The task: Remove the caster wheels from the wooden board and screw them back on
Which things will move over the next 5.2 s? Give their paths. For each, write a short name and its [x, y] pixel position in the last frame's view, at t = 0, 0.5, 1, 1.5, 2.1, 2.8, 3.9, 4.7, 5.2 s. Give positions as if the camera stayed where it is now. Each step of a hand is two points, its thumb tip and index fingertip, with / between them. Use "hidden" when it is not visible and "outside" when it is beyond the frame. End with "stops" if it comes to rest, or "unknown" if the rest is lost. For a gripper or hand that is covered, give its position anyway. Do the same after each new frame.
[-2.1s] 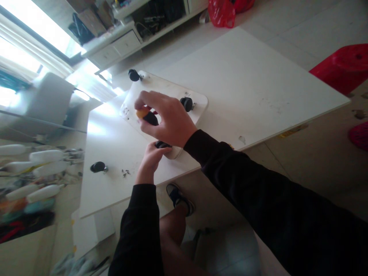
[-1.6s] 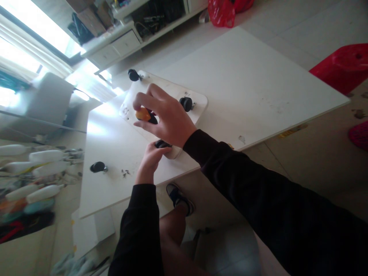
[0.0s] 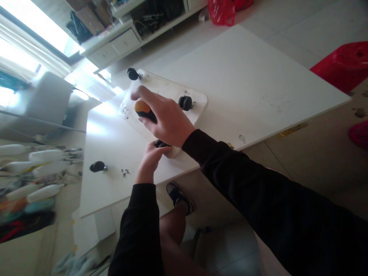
yellow and black screwdriver: [146, 112] [147, 110] [164, 80] [175, 76] [176, 75] [168, 90] [152, 120] [140, 134] [138, 141]
black caster wheel: [161, 143] [162, 143] [171, 132] [181, 135] [171, 139] [158, 143] [144, 148] stops
small dark screw: hidden hidden hidden hidden hidden [124, 171] [155, 145] hidden hidden
left hand: [172, 147]/[168, 141] [172, 148]/[168, 143] [170, 141]/[167, 142] [170, 137]/[165, 139] unknown
right hand: [146, 116]/[130, 103] [140, 113]/[128, 90] [157, 83]/[150, 64] [168, 77]/[157, 60] [168, 78]/[162, 62] [162, 95]/[159, 86] [146, 114]/[149, 96] [138, 139]/[135, 124] [137, 145]/[129, 132]

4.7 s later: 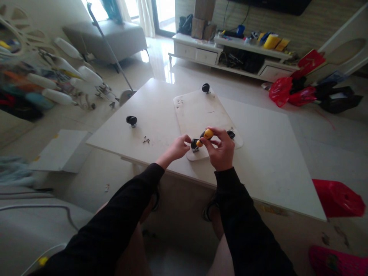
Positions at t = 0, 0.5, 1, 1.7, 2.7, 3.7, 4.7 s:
left hand: [187, 148]/[191, 143] [188, 147]/[190, 144] [196, 146]/[199, 143] [198, 148]/[197, 150] [199, 148]/[194, 151] [199, 147]/[195, 145] [186, 148]/[193, 145]
right hand: [201, 138]/[207, 130] [197, 141]/[201, 132] [203, 140]/[199, 129] [195, 139]/[205, 125] [195, 140]/[202, 128] [201, 135]/[214, 125] [197, 140]/[205, 128]

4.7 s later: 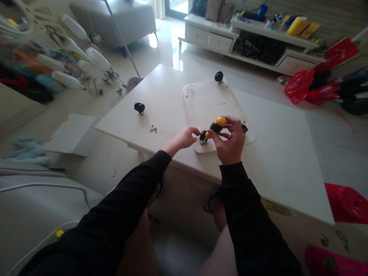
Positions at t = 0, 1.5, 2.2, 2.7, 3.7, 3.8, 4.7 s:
yellow and black screwdriver: [216, 127] [209, 129] [210, 131] [213, 131] [217, 129] [217, 128] [226, 127]
right hand: [208, 132]/[220, 118] [205, 132]/[210, 117] [207, 134]/[210, 120] [210, 131]/[213, 119] [210, 127]/[224, 118] [209, 127]/[224, 119] [217, 127]/[229, 121]

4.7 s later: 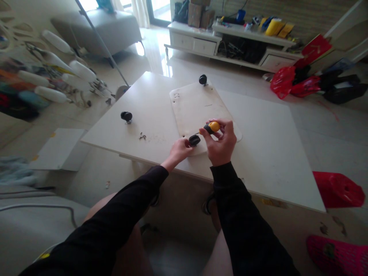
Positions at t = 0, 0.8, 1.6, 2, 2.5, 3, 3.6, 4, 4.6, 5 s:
yellow and black screwdriver: [208, 129] [208, 129] [208, 130] [208, 130] [212, 128] [213, 126] [206, 133] [199, 133] [190, 128] [189, 127]
small dark screw: hidden hidden hidden hidden hidden [145, 131] [189, 142] hidden hidden hidden
left hand: [192, 148]/[192, 147] [191, 148]/[191, 147] [191, 148]/[192, 147] [191, 148]/[191, 148] [149, 133]/[148, 133] [147, 131]/[148, 131] [183, 146]/[191, 142] [185, 145]/[194, 141] [182, 146]/[187, 142] [186, 147]/[189, 142]
right hand: [199, 129]/[210, 123] [200, 130]/[212, 123] [199, 130]/[211, 123] [199, 130]/[211, 123] [204, 127]/[216, 121] [205, 124]/[222, 118] [200, 134]/[217, 119] [192, 134]/[207, 120] [184, 129]/[193, 116] [183, 127]/[194, 112]

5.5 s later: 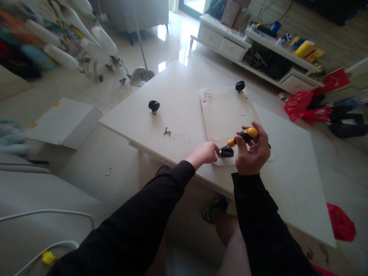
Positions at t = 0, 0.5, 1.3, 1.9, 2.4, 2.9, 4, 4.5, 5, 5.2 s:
left hand: [214, 160]/[219, 157] [211, 153]/[214, 152] [226, 147]/[227, 148] [225, 149]/[226, 149] [227, 150]/[228, 149] stops
right hand: [233, 137]/[251, 123] [230, 138]/[246, 122] [228, 139]/[246, 122] [236, 139]/[247, 125] [240, 140]/[245, 127] [237, 140]/[245, 128] [238, 140]/[247, 128] [233, 140]/[245, 129] [235, 141]/[246, 130] [231, 137]/[246, 129]

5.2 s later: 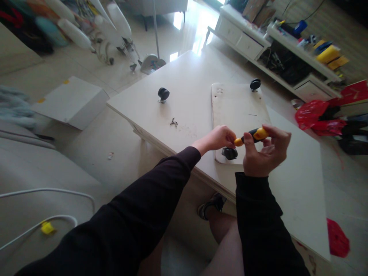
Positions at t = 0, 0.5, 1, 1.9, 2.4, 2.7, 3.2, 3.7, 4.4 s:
left hand: [234, 147]/[236, 147] [234, 147]/[232, 145] [221, 146]/[225, 148] unknown
right hand: [242, 134]/[259, 127] [242, 138]/[261, 124] [250, 143]/[264, 127] [243, 135]/[254, 124] [246, 135]/[260, 123] [246, 136]/[260, 126] [251, 137]/[261, 126] [245, 134]/[261, 128] [249, 135]/[261, 126]

